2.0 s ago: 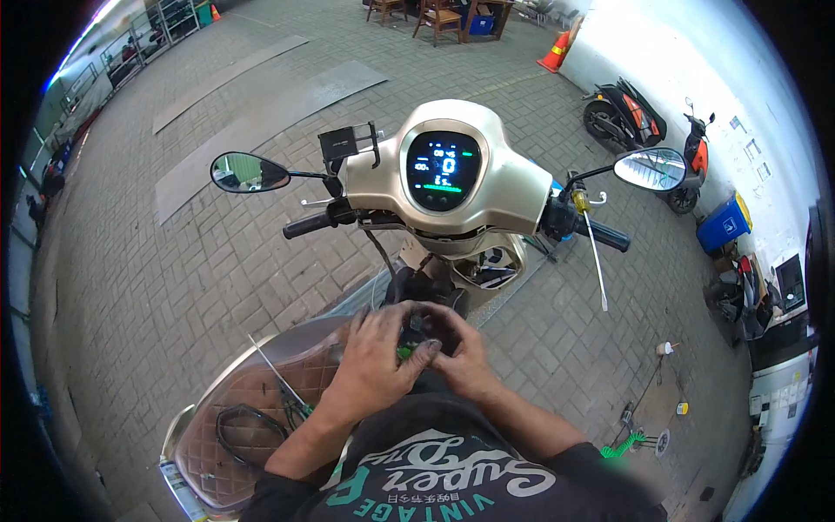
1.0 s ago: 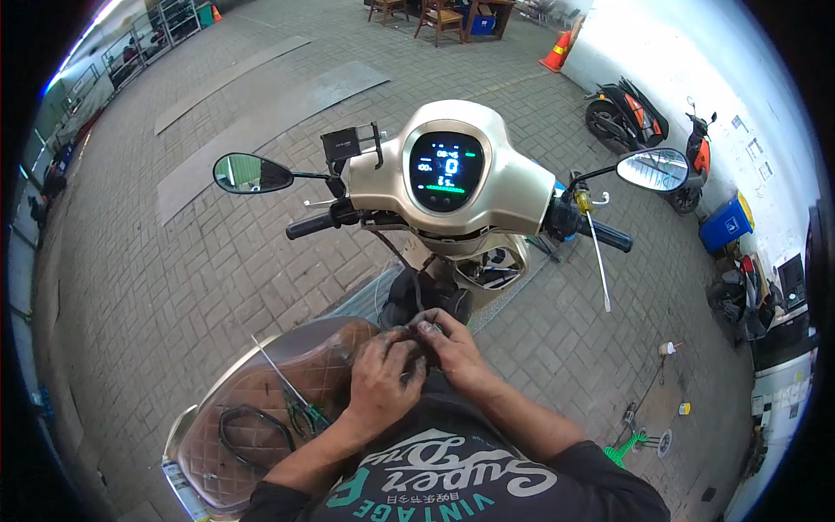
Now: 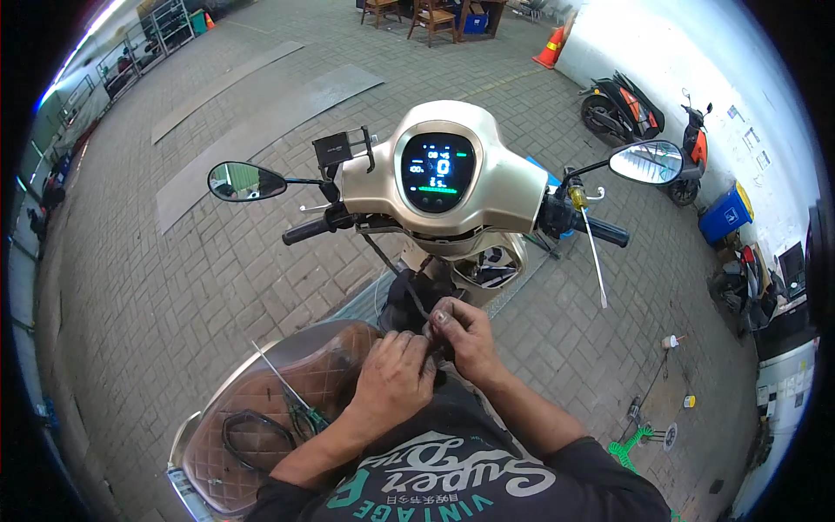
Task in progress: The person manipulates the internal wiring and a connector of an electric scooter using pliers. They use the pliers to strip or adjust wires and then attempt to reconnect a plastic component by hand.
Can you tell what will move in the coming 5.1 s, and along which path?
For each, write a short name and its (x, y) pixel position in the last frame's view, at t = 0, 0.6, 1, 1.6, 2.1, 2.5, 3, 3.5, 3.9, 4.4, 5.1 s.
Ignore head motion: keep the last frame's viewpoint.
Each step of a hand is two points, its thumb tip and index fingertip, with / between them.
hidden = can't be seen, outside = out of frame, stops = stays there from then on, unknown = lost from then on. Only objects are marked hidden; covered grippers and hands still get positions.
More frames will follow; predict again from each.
black handlebar switch assembly with green button and cable: (434, 352) (441, 350) (441, 344) (425, 345) (422, 357) (423, 372) (422, 379) (422, 370) (421, 367) (419, 374) (424, 362)
left hand: (431, 360)/(426, 348) (437, 361)/(432, 353) (439, 353)/(431, 344) (433, 355)/(420, 323) (439, 365)/(422, 332) (445, 379)/(424, 344) (449, 381)/(426, 346) (447, 373)/(425, 340) (450, 377)/(427, 328) (448, 392)/(420, 319) (444, 372)/(421, 329)
right hand: (436, 309)/(434, 327) (445, 301)/(442, 320) (452, 300)/(443, 317) (447, 307)/(439, 328) (455, 315)/(441, 337) (466, 328)/(454, 356) (470, 329)/(458, 358) (469, 320)/(458, 348) (472, 319)/(460, 350) (461, 336)/(450, 365) (469, 316)/(460, 329)

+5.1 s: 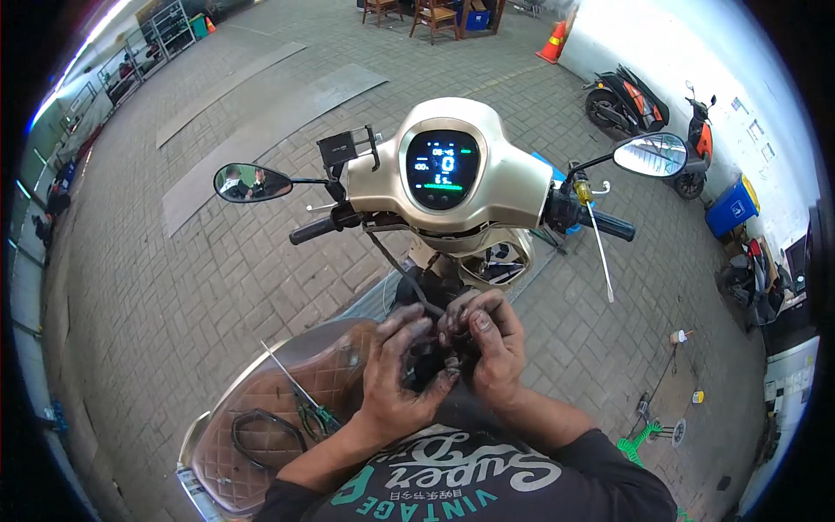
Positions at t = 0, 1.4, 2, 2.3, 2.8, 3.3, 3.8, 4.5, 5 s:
black handlebar switch assembly with green button and cable: (432, 359) (440, 351) (446, 349) (449, 348) (447, 346) (409, 340) (427, 346) (420, 346) (424, 355)
left hand: (451, 368)/(429, 326) (456, 360)/(440, 331) (465, 363)/(442, 326) (464, 362)/(444, 324) (461, 357)/(443, 306) (419, 333)/(407, 311) (414, 320)/(416, 296) (397, 317)/(415, 305) (404, 322)/(425, 311)
right hand: (476, 312)/(468, 325) (475, 301)/(461, 314) (500, 292)/(471, 321) (491, 294)/(466, 318) (476, 278)/(466, 291) (427, 324)/(434, 315) (420, 359)/(421, 314) (419, 357)/(429, 332) (429, 344)/(439, 315)

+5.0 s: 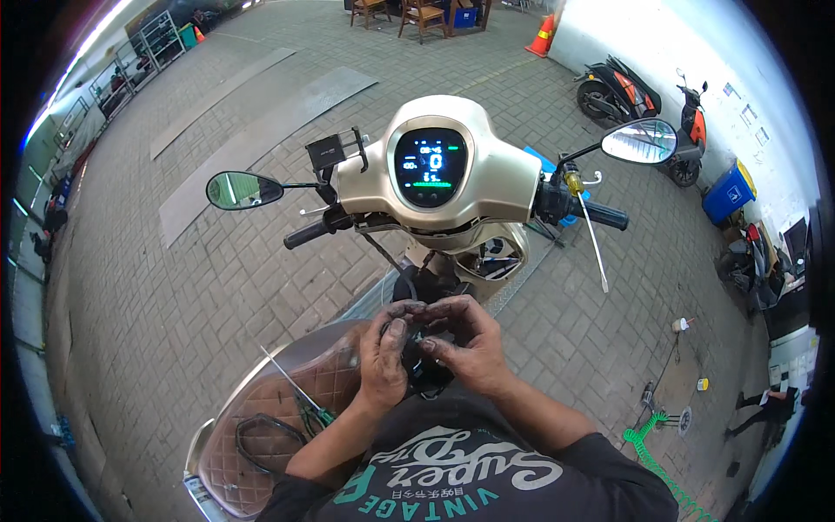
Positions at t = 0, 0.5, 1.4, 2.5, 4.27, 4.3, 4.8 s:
left hand: (396, 320)/(417, 309) (393, 318)/(414, 302) (397, 319)/(416, 301) (399, 317)/(420, 299) (416, 334)/(431, 296) stops
right hand: (422, 341)/(431, 312) (415, 353)/(423, 324) (414, 351)/(424, 320) (416, 354)/(420, 317) (435, 337)/(443, 329) stops

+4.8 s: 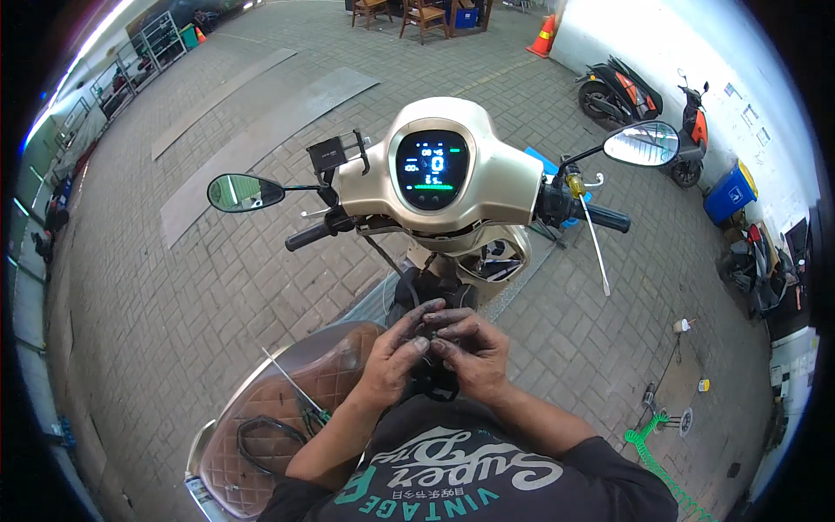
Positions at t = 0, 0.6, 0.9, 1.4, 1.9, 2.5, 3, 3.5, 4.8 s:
left hand: (422, 340)/(437, 303) (411, 332)/(418, 330) (423, 338)/(425, 333) (444, 353)/(428, 314) (446, 355)/(432, 308) (446, 348)/(423, 309) (449, 358)/(433, 313) (448, 355)/(429, 313) (452, 370)/(434, 321)
right hand: (434, 345)/(440, 336) (444, 335)/(453, 327) (442, 340)/(451, 330) (443, 329)/(447, 323) (442, 325)/(444, 320) (437, 330)/(437, 323) (444, 328)/(444, 323) (440, 333)/(443, 332) (450, 351)/(455, 342)

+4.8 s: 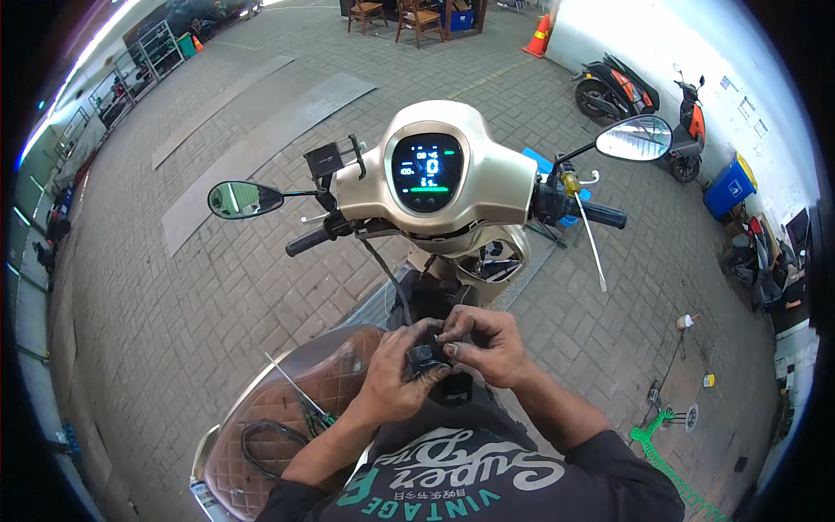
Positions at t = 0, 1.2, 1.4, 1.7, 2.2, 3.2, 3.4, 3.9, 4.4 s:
black handlebar switch assembly with green button and cable: (427, 356) (421, 353) (418, 352) (418, 349) stops
left hand: (449, 370)/(430, 322) (444, 367)/(430, 319) (441, 367)/(427, 319) (440, 364)/(422, 315) (439, 361)/(427, 310) stops
right hand: (446, 351)/(451, 342) (441, 346)/(448, 340) (437, 339)/(443, 333) (434, 335)/(440, 329) (439, 328)/(443, 323) (436, 337)/(438, 327) stops

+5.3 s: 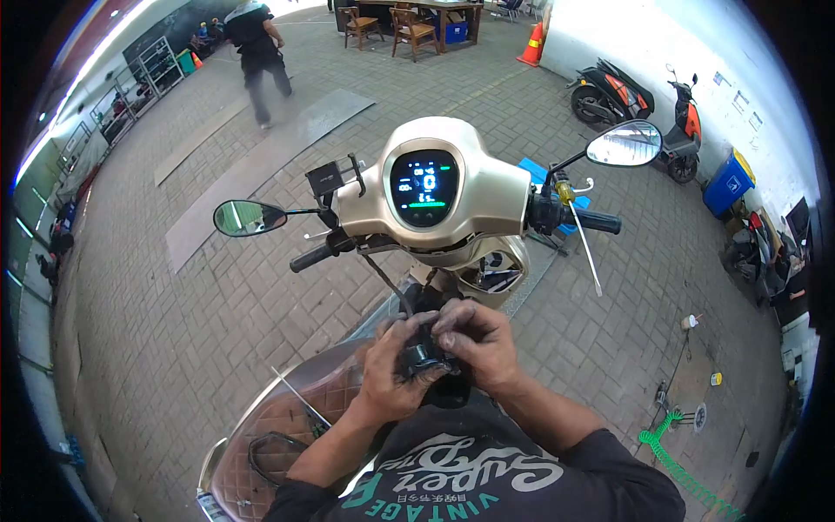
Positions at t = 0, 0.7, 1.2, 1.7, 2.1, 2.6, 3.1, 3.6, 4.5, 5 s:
black handlebar switch assembly with green button and cable: (420, 355) (416, 348) (415, 341) (412, 329) (417, 338) (418, 343) (421, 346) (428, 351) (414, 345) (388, 340)
left hand: (450, 367)/(429, 318) (442, 360)/(415, 308) (443, 357)/(418, 305) (439, 348)/(418, 302) (440, 351)/(421, 306) (445, 357)/(424, 308) (444, 360)/(426, 312) (449, 373)/(440, 325) (435, 365)/(424, 320) (383, 333)/(365, 289)
right hand: (441, 338)/(441, 329) (433, 331)/(432, 322) (434, 329)/(432, 319) (432, 320)/(431, 310) (434, 320)/(433, 313) (437, 319)/(437, 313) (436, 325)/(438, 318) (449, 341)/(453, 333) (458, 342)/(458, 326) (448, 351)/(449, 333)

